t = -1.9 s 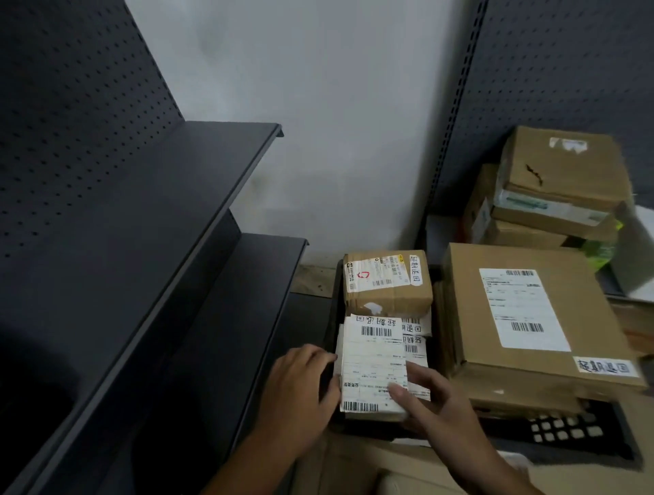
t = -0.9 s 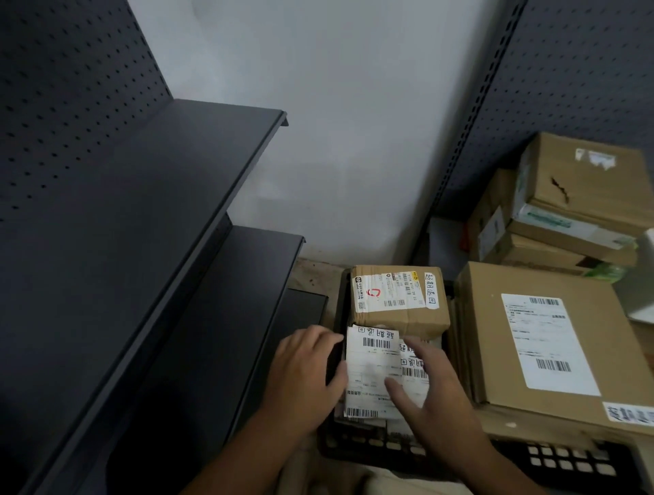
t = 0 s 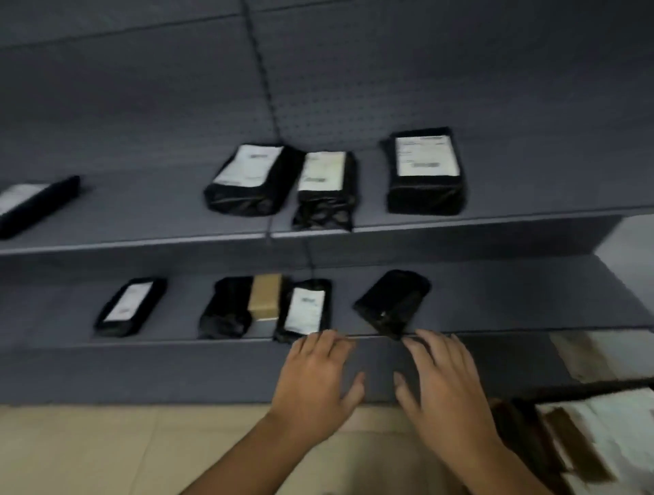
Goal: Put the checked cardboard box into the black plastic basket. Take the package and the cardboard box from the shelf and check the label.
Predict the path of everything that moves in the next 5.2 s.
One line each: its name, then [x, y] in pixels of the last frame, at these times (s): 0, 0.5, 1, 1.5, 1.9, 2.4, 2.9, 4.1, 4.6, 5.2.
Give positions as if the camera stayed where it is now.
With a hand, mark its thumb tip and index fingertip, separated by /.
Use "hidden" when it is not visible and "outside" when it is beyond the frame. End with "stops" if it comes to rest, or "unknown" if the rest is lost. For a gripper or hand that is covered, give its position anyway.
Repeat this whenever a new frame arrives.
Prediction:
black plastic package with white label: [227, 306] [227, 306] [227, 306] [227, 306] [227, 306] [219, 315] [211, 314] [178, 325] [178, 319] [188, 308]
left hand: [364, 374]/[356, 343] [123, 466]/[124, 440] outside/[12, 447] [80, 375]/[92, 356] [118, 329]/[128, 310] [189, 333]/[189, 315] [185, 315]/[189, 311] [146, 338]/[151, 330] [143, 332]/[151, 323] [165, 335]/[168, 326]
right hand: [398, 379]/[410, 347] [183, 443]/[188, 398] [89, 463]/[104, 417] [133, 386]/[154, 364] [163, 322]/[179, 301] [203, 331]/[221, 306] [198, 343]/[209, 301] [174, 306]/[180, 304] [180, 342]/[186, 336] [192, 324]/[197, 324]

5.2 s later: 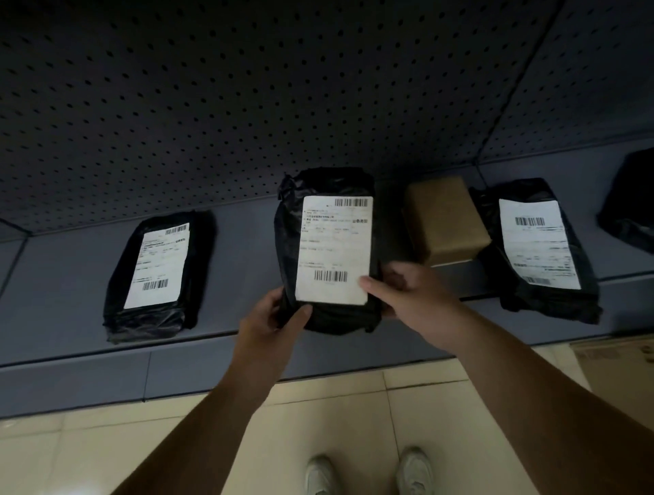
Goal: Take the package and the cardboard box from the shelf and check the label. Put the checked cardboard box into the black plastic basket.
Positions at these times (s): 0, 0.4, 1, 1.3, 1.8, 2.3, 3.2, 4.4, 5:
black plastic package with white label: [328, 250] [328, 249] [309, 251] stops
small cardboard box with white label: [446, 220] [446, 220] [446, 220] [446, 220] [464, 224] [498, 252] outside hidden hidden
left hand: [307, 310]/[303, 289] [306, 288]/[298, 270] [429, 281]/[413, 234] [447, 279]/[427, 234] [462, 279]/[430, 220] [477, 271]/[447, 225] outside unknown
right hand: [362, 283]/[363, 282] [352, 285]/[363, 259] [470, 283]/[479, 217] [465, 271]/[490, 212] [483, 270]/[502, 193] [553, 238]/[541, 198] outside unknown

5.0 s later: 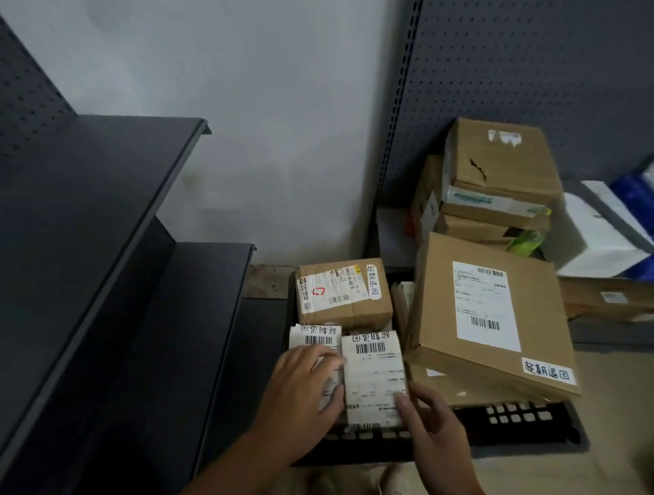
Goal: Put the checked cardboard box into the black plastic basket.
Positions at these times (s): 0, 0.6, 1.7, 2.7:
small cardboard box with white label: [375, 380] [373, 376] [393, 377] hidden
left hand: [343, 387]/[347, 364] [345, 388]/[349, 365] outside/[276, 494] outside
right hand: [394, 403]/[399, 390] [393, 390]/[393, 375] [328, 484]/[301, 449] outside

